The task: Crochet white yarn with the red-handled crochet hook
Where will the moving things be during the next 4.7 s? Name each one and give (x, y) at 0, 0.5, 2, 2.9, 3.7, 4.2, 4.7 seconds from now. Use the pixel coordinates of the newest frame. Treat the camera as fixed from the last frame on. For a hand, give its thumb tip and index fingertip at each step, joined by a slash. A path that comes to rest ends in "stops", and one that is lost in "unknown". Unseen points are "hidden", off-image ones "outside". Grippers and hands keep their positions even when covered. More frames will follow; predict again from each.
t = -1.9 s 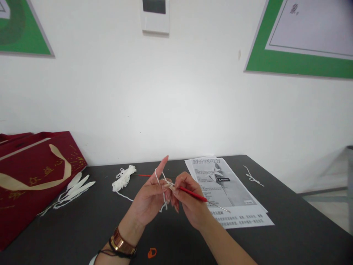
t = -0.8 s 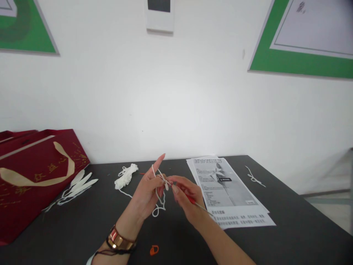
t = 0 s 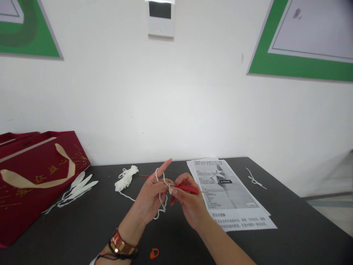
red-handled crochet hook: (186, 188) (186, 189) (186, 191) (185, 182) (192, 184) (207, 181) (201, 186)
white yarn with crochet stitches: (169, 188) (169, 188) (168, 190) (170, 183) (175, 184) (189, 185) (186, 197)
left hand: (171, 186)/(170, 160) (170, 186)/(171, 161) (166, 191)/(171, 163) (167, 186)/(165, 155) (165, 174)/(170, 161) (153, 170)/(159, 176) (167, 169)/(177, 172)
right hand: (172, 190)/(178, 186) (172, 191)/(179, 187) (170, 197)/(177, 190) (185, 179)/(184, 179) (182, 183)/(183, 181) (195, 184)/(197, 182) (189, 193)/(191, 191)

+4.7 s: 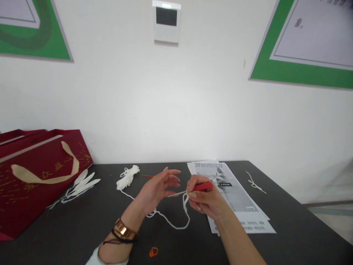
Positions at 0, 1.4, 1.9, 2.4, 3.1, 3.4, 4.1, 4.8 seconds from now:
red-handled crochet hook: (201, 187) (206, 186) (206, 184) (198, 189) (184, 185) (186, 185) (189, 176) (190, 182)
white yarn with crochet stitches: (186, 197) (190, 190) (187, 182) (180, 186) (172, 188) (173, 187) (172, 181) (169, 177)
left hand: (168, 169)/(177, 172) (171, 167)/(173, 198) (183, 182)/(190, 166) (182, 183)/(188, 176) (176, 186)/(180, 167) (176, 186)/(180, 165) (170, 183)/(170, 164) (171, 178)/(166, 160)
right hand: (189, 193)/(191, 191) (196, 191)/(198, 189) (191, 184)/(193, 183) (185, 188)/(185, 188) (181, 181)/(183, 185) (184, 181)/(186, 185) (192, 173)/(188, 172) (190, 181)/(188, 178)

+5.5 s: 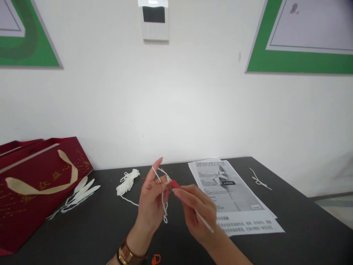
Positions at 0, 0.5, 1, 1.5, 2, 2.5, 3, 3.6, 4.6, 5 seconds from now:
red-handled crochet hook: (180, 191) (181, 186) (186, 186) (191, 186) (194, 185) (197, 186) (203, 187) (204, 187) (183, 225) (180, 214)
white yarn with crochet stitches: (167, 182) (165, 187) (167, 198) (169, 202) (168, 204) (169, 205) (168, 205) (168, 205) (165, 192) (166, 184)
left hand: (168, 181)/(160, 159) (161, 190)/(164, 158) (160, 198)/(173, 167) (160, 204)/(175, 171) (160, 204)/(174, 172) (160, 204)/(175, 174) (160, 204)/(176, 175) (161, 204)/(177, 175) (163, 191)/(172, 162) (165, 184)/(158, 157)
right hand: (182, 198)/(174, 192) (184, 185)/(182, 181) (192, 178)/(186, 182) (197, 177)/(191, 184) (200, 176)/(195, 183) (205, 176)/(201, 184) (209, 179)/(204, 185) (209, 180)/(203, 186) (181, 226)/(176, 225) (183, 220)/(170, 213)

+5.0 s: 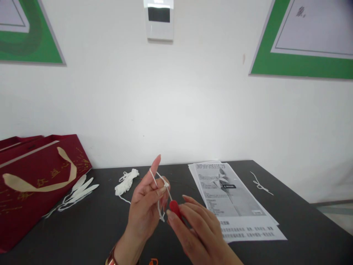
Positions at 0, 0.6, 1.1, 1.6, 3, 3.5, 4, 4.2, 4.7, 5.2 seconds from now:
red-handled crochet hook: (180, 219) (189, 220) (204, 204) (205, 188) (193, 181) (192, 181) (192, 182) (190, 183) (187, 194) (192, 187)
white yarn with crochet stitches: (166, 186) (167, 190) (165, 192) (168, 196) (167, 184) (170, 185) (171, 183) (169, 184) (169, 183) (161, 179)
left hand: (165, 186)/(158, 158) (167, 188)/(166, 162) (163, 190)/(169, 165) (166, 193)/(175, 170) (169, 184)/(169, 161) (176, 185)/(166, 158) (174, 182)/(167, 158) (173, 182)/(164, 157) (172, 182)/(154, 162) (164, 180)/(155, 155)
right hand: (183, 224)/(170, 217) (186, 219)/(179, 212) (199, 204)/(193, 200) (206, 181)/(202, 188) (194, 174)/(189, 179) (191, 175)/(187, 179) (191, 177)/(188, 179) (190, 179)/(186, 180) (181, 194)/(178, 187) (189, 187)/(186, 182)

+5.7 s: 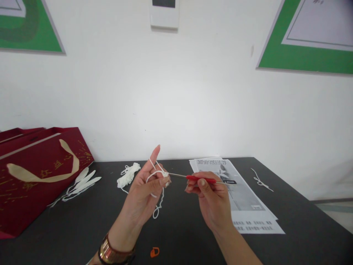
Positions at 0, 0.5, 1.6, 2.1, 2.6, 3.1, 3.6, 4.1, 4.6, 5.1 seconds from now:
red-handled crochet hook: (200, 179) (204, 181) (205, 181) (204, 178) (204, 178) (207, 179) stops
white yarn with crochet stitches: (164, 174) (164, 179) (167, 182) (167, 181) (168, 181) stops
left hand: (167, 178)/(158, 148) (166, 182)/(160, 150) (175, 182)/(169, 152) (175, 180)/(165, 150) (175, 180)/(165, 149) (176, 182)/(167, 151) (176, 183)/(167, 151) (176, 184)/(168, 152) (175, 184)/(167, 151) (174, 186)/(168, 153)
right hand: (198, 177)/(196, 175) (202, 182)/(202, 180) (203, 180)/(204, 180) (203, 176)/(203, 178) (203, 175)/(202, 179) (204, 176)/(203, 178) (205, 178)/(207, 179) stops

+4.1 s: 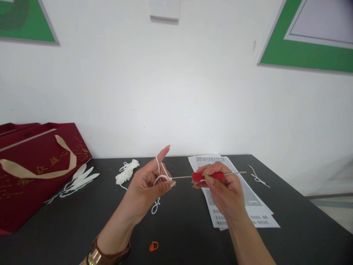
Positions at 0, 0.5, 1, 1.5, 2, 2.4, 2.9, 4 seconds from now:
left hand: (176, 180)/(168, 147) (176, 179)/(167, 147) (174, 182)/(168, 148) (176, 180)/(168, 148) (177, 182)/(171, 149) (176, 183)/(178, 167) (178, 186)/(174, 153) (179, 187)/(175, 153)

